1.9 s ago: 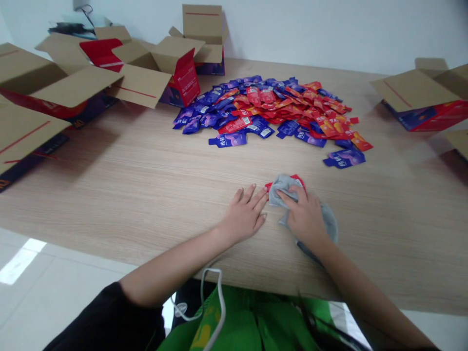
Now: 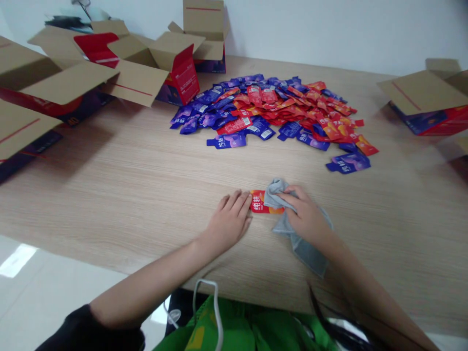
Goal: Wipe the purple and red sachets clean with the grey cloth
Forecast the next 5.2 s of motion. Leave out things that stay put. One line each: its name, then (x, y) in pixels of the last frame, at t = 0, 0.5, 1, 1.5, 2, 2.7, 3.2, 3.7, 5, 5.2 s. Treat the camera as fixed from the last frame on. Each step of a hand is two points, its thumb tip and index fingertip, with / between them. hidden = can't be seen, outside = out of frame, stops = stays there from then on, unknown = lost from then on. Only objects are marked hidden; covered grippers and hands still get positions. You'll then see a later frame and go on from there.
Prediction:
grey cloth: (296, 224) (293, 212) (273, 209) (293, 212) (308, 230) (290, 223) (314, 234) (310, 230) (329, 235) (276, 213)
red sachet: (265, 202) (267, 204) (275, 200) (270, 202) (272, 201) (268, 201) (273, 198) (273, 198) (273, 197) (262, 201)
left hand: (251, 217)/(253, 197) (257, 225)/(253, 199) stops
right hand: (291, 205)/(275, 194) (273, 206)/(269, 189) (256, 206)/(249, 188) (287, 197)/(275, 177) (305, 197)/(297, 182) (282, 193)/(279, 180) (302, 194)/(300, 185) (299, 195)/(296, 185) (313, 199)/(306, 192) (276, 192)/(268, 178)

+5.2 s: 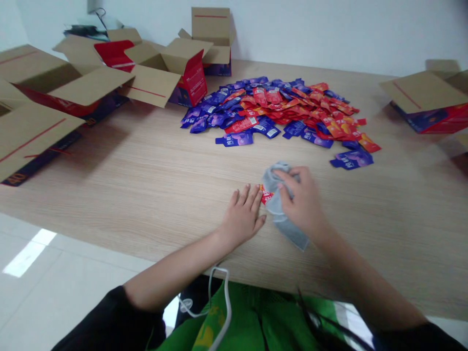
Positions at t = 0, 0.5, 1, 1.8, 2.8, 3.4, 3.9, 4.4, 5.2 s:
grey cloth: (282, 205) (311, 215) (332, 215) (324, 216) (317, 217) (317, 227) (305, 199) (294, 153) (321, 185)
red sachet: (268, 195) (276, 192) (278, 192) (278, 191) (276, 192) (275, 188) (276, 170) (278, 130) (277, 132)
purple sachet: (295, 129) (295, 129) (295, 129) (295, 129) (295, 129) (295, 129) (295, 129) (297, 137) (299, 150)
left hand: (265, 217)/(261, 195) (265, 217)/(261, 193) (265, 217)/(261, 193) (266, 216)/(261, 193) (266, 216)/(263, 192) (265, 215)/(260, 193) (274, 187)/(271, 167) (274, 140)/(275, 128) (294, 158)/(300, 151)
right hand: (282, 185)/(274, 173) (306, 183)/(298, 173) (306, 189)/(301, 180) (317, 182)/(312, 168) (298, 202)/(290, 185) (300, 205)/(288, 189) (292, 177)/(284, 164) (288, 134)/(285, 124) (312, 166)/(302, 157)

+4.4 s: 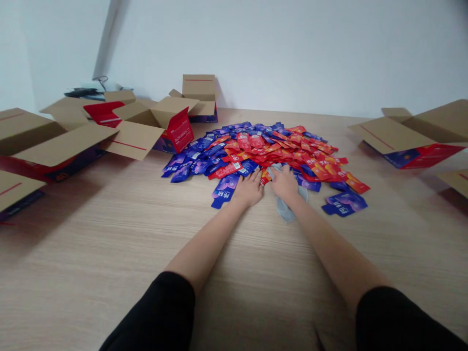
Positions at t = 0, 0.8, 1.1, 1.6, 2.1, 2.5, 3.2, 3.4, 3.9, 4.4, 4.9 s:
grey cloth: (287, 197) (323, 237) (337, 301) (308, 254) (322, 295) (281, 275) (278, 273) (313, 279) (284, 270) (302, 274) (333, 294)
purple sachet: (285, 183) (291, 197) (299, 244) (275, 247) (273, 260) (280, 256) (278, 259) (273, 255) (282, 253) (273, 256) (278, 253)
red sachet: hidden (315, 192) (310, 225) (278, 192) stops
left hand: (263, 184)/(263, 172) (287, 205)/(292, 196) (280, 251)/(285, 229) (258, 274)/(267, 258) (253, 280)/(254, 249) (255, 280)/(253, 254) (257, 281)/(255, 249) (256, 278)/(256, 248) (265, 285)/(258, 249) (265, 283)/(255, 246) (262, 280)/(256, 245)
right hand: (277, 178)/(273, 167) (308, 213)/(296, 202) (312, 275)/(289, 256) (289, 215)/(276, 203) (305, 243)/(287, 227) (250, 257)/(246, 236) (262, 252)/(251, 229) (292, 255)/(282, 231) (261, 257)/(252, 235) (294, 244)/(277, 217) (320, 248)/(307, 230)

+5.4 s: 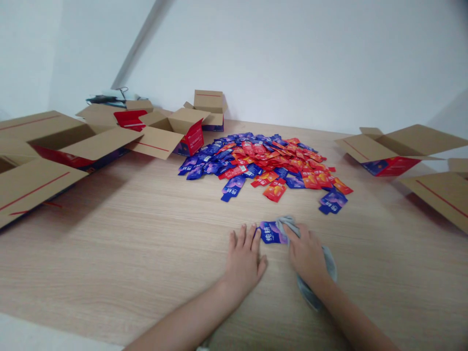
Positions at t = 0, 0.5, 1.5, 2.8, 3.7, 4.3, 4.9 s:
grey cloth: (309, 261) (285, 261) (320, 260) (325, 259) (288, 254) (295, 240) (301, 242)
right hand: (296, 240)/(285, 226) (270, 236)/(258, 224) (309, 236)/(302, 222) (313, 237)/(308, 224) (283, 234)/(273, 217) (292, 224)/(284, 206) (302, 225)/(296, 207)

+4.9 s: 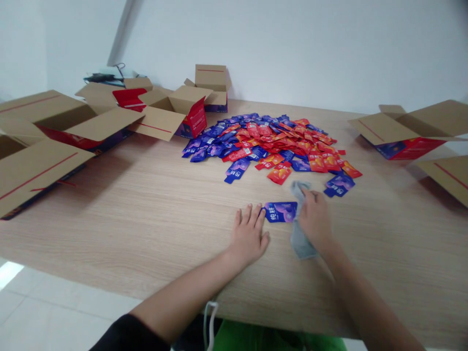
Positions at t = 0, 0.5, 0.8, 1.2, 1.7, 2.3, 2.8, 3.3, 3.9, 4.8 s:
grey cloth: (302, 222) (321, 234) (289, 228) (304, 224) (328, 232) (333, 248) (313, 246) (293, 222) (290, 226) (322, 230)
right hand: (305, 206)/(299, 190) (317, 209)/(315, 198) (274, 213)/(272, 202) (302, 203)/(297, 189) (318, 212)/(315, 200) (313, 218)/(312, 210) (293, 221)/(289, 210) (275, 208)/(268, 197) (278, 208)/(270, 196) (311, 211)/(308, 200)

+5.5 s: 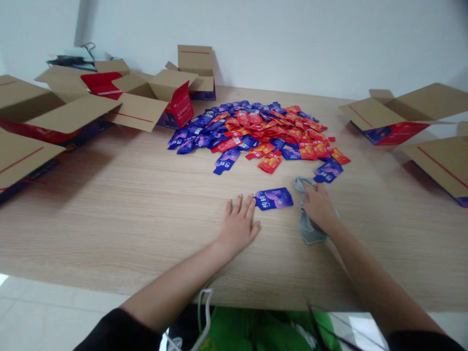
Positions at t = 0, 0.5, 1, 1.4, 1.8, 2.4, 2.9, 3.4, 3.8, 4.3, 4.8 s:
grey cloth: (311, 212) (305, 215) (296, 216) (292, 222) (294, 209) (283, 208) (290, 219) (281, 213) (293, 211) (315, 216) (292, 212)
purple sachet: (273, 199) (274, 199) (270, 197) (267, 194) (270, 195) (264, 196) (268, 204) (262, 206) (271, 203) (275, 201) (271, 202)
left hand: (257, 223)/(257, 201) (258, 223)/(255, 201) (268, 206)/(257, 190) (260, 208)/(266, 206) (255, 210)/(255, 193) (254, 210)/(251, 193) (257, 216)/(255, 197) (265, 222)/(255, 199) stops
right hand: (308, 194)/(302, 182) (297, 201)/(291, 189) (291, 193)/(285, 183) (286, 198)/(280, 188) (289, 185)/(282, 173) (271, 194)/(273, 183) (281, 202)/(276, 191) (265, 205)/(260, 191) (290, 192)/(281, 176) (306, 200)/(302, 187) (282, 201)/(277, 189)

